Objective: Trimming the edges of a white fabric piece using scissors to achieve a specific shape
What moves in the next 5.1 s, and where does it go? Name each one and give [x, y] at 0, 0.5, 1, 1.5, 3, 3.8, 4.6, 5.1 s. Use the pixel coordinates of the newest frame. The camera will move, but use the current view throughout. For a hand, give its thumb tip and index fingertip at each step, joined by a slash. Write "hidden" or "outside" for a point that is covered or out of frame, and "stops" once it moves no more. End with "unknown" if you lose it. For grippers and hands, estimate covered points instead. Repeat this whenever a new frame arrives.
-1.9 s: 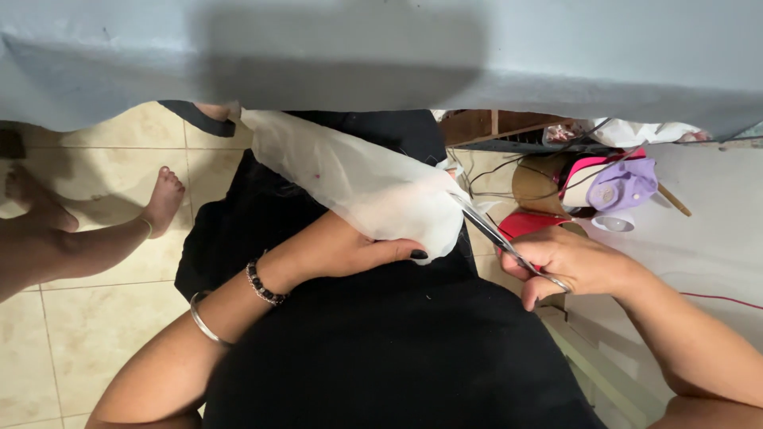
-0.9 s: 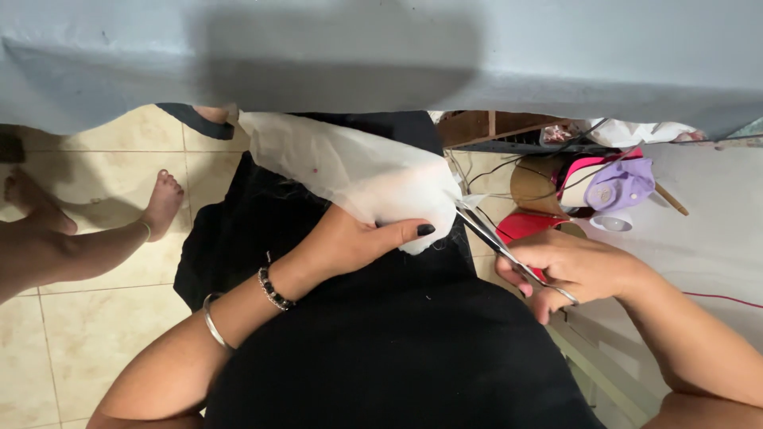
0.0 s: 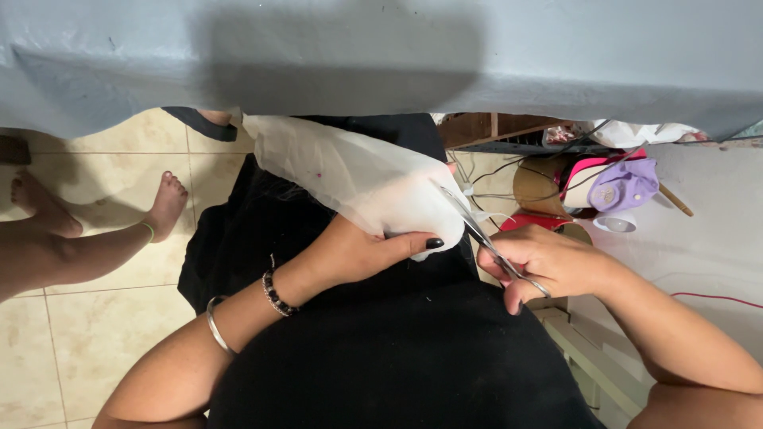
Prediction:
white sheer fabric piece: [358, 181] [357, 181] [362, 188] [359, 193] [353, 181] [351, 187] [356, 185] [378, 161]
metal scissors: [486, 242] [494, 246] [505, 252] [515, 251] [515, 227] [508, 236] [510, 243] [522, 207]
left hand: [443, 235]/[447, 180] [436, 245]/[454, 186] [432, 256]/[463, 199] [426, 269]/[468, 215] [403, 243]/[402, 232] [411, 264]/[413, 254] [416, 265]/[398, 272] [461, 215]/[461, 197]
right hand: [511, 314]/[506, 281] [517, 315]/[523, 280] [532, 314]/[538, 280] [558, 313]/[549, 278] [550, 286]/[559, 251] [552, 287]/[567, 236] [558, 302]/[572, 247] [451, 250]/[466, 199]

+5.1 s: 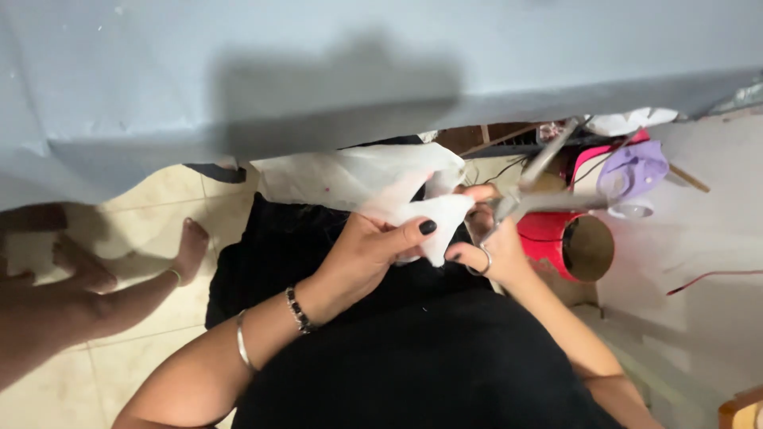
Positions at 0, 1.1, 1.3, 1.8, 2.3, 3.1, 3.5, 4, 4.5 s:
white sheer fabric piece: [364, 181] [448, 211] [424, 183] [396, 169] [390, 175] [381, 174] [377, 181] stops
metal scissors: [510, 205] [614, 219] [591, 211] [488, 228] [464, 243] [496, 192] [498, 189] [492, 194] [491, 193]
left hand: [438, 220]/[440, 203] [394, 193]/[396, 184] [405, 186]/[403, 179] [369, 154]/[363, 173] [413, 187]/[399, 192] [403, 191]/[407, 208] [403, 196]/[411, 214] [403, 201]/[409, 222] [403, 202]/[412, 222]
right hand: [448, 255]/[456, 204] [545, 250]/[562, 242] [536, 226]/[552, 224] [474, 259]/[483, 244] [468, 286]/[478, 276] [524, 223]/[539, 188] [543, 199]/[549, 187] [554, 176]/[546, 185] [573, 174]/[541, 182]

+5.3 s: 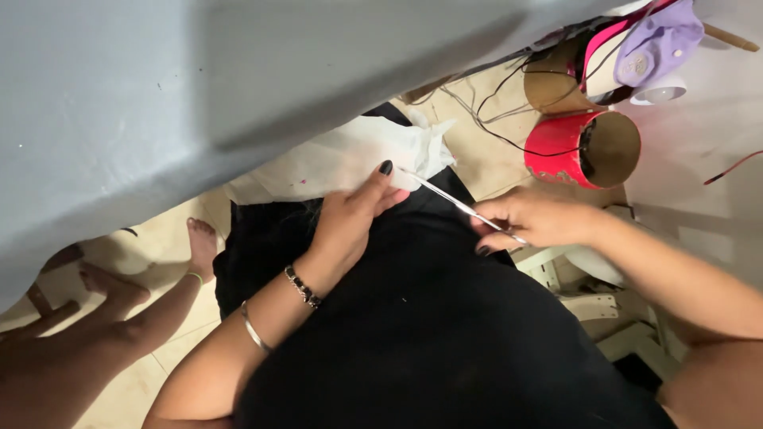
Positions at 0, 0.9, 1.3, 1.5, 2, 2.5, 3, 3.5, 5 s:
white sheer fabric piece: [340, 161] [340, 146] [340, 146] [339, 148] [338, 151] [333, 154] [333, 158] [329, 168] [319, 194]
metal scissors: [459, 205] [447, 178] [442, 176] [443, 176] [447, 179] [452, 187] [449, 186] [440, 186] [478, 210]
left hand: [391, 158]/[392, 181] [426, 148]/[408, 154] [431, 148]/[414, 155] [431, 141]/[407, 139] [427, 143]/[405, 141] [424, 152]/[402, 151] [424, 174]/[404, 174] [421, 190]/[402, 178] [396, 235]/[390, 203]
right hand: [482, 248]/[491, 239] [447, 239]/[458, 229] [437, 235]/[456, 221] [436, 232]/[455, 222] [441, 229]/[460, 225] [452, 239]/[470, 234] [454, 251]/[471, 237] [446, 253]/[459, 231] [502, 267]/[519, 244]

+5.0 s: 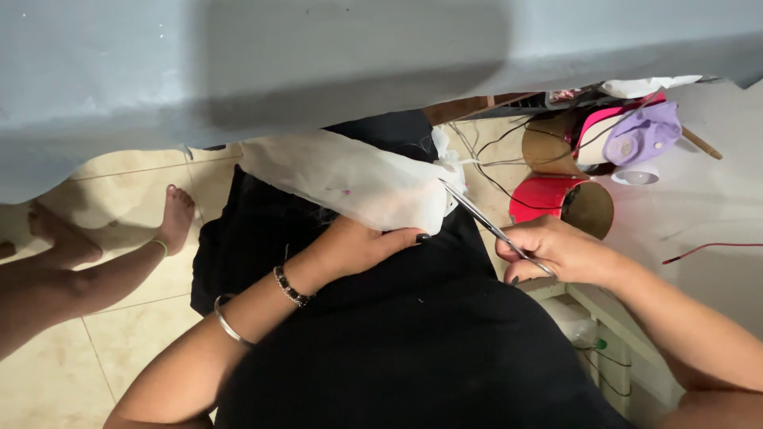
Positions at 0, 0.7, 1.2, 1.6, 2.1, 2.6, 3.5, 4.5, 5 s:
white sheer fabric piece: [352, 176] [348, 184] [347, 183] [343, 180] [339, 185] [367, 185] [474, 173] [481, 153] [460, 112]
metal scissors: [491, 228] [481, 217] [482, 216] [487, 216] [497, 229] [507, 225] [556, 229] [573, 237] [583, 212]
left hand: [418, 231]/[414, 202] [418, 241]/[417, 220] [415, 239]/[412, 221] [407, 246]/[408, 184] [400, 220]/[402, 174] [400, 230]/[404, 140] [488, 228]/[545, 116] [489, 196]/[573, 32] [471, 170]/outside
right hand: [505, 284]/[522, 267] [512, 282]/[513, 252] [509, 280]/[515, 253] [516, 280]/[526, 252] [516, 298]/[533, 264] [527, 305]/[538, 262] [588, 332]/[545, 264] [617, 354]/[547, 274] [564, 312]/[554, 256]

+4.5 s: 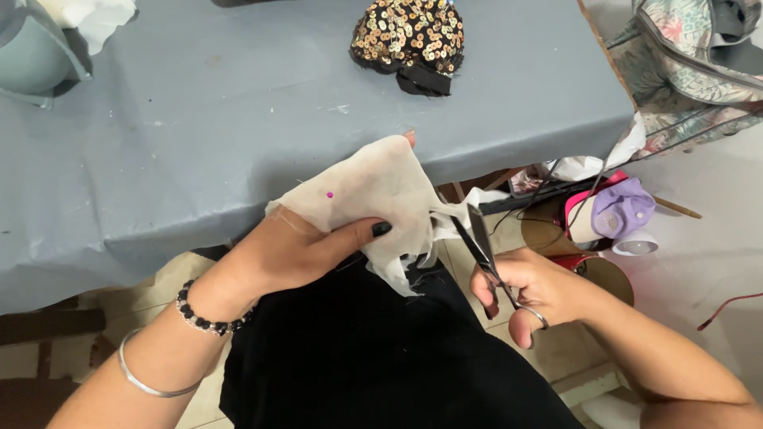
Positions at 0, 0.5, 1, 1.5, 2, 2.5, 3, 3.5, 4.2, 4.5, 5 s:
white sheer fabric piece: [370, 200] [357, 184] [379, 192] [381, 191] [398, 202] [402, 203] [397, 207] [396, 208] [405, 227] [406, 239] [409, 246]
metal scissors: [489, 265] [499, 250] [480, 270] [484, 267] [482, 261] [480, 257] [482, 261] [482, 262] [494, 277] [494, 288] [498, 294]
left hand: [376, 219]/[399, 145] [366, 208]/[379, 128] [376, 213]/[408, 136] [385, 215]/[416, 141] [394, 230]/[418, 173] [403, 235]/[412, 178] [399, 237]/[419, 203] [399, 239]/[424, 183] [396, 253]/[388, 255] [392, 268]/[339, 261] [395, 281]/[352, 262]
right hand: [528, 339]/[490, 302] [501, 325]/[496, 289] [524, 346]/[496, 310] [501, 341]/[492, 303] [486, 336]/[484, 291] [474, 328]/[485, 290] [495, 331]/[484, 294] [481, 330]/[488, 294] [504, 345]/[516, 311] [516, 356]/[527, 318] [521, 360]/[529, 323]

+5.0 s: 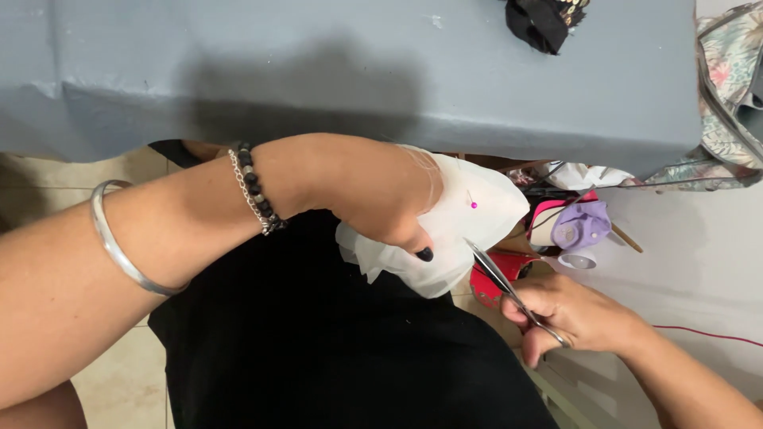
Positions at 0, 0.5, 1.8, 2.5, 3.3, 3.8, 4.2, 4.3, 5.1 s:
white sheer fabric piece: [455, 220] [459, 231] [455, 242] [442, 199] [456, 183] [427, 187] [375, 211] [370, 211] [377, 199]
metal scissors: [507, 288] [500, 288] [496, 290] [502, 281] [533, 279] [535, 237] [455, 232] [465, 233] [479, 206]
left hand: [426, 254]/[384, 219] [427, 273]/[390, 231] [422, 288]/[394, 247] [458, 258]/[490, 233] [458, 172]/[475, 167] [396, 160]/[438, 145] [343, 181]/[337, 171] [342, 176]/[332, 168] [370, 183]/[358, 181]
right hand: [515, 358]/[530, 324] [514, 358]/[523, 316] [512, 355]/[531, 313] [533, 347]/[496, 316] [496, 321]/[509, 295] [468, 267]/[490, 251] [444, 259]/[460, 232] [448, 256]/[467, 231] [465, 214]/[481, 207]

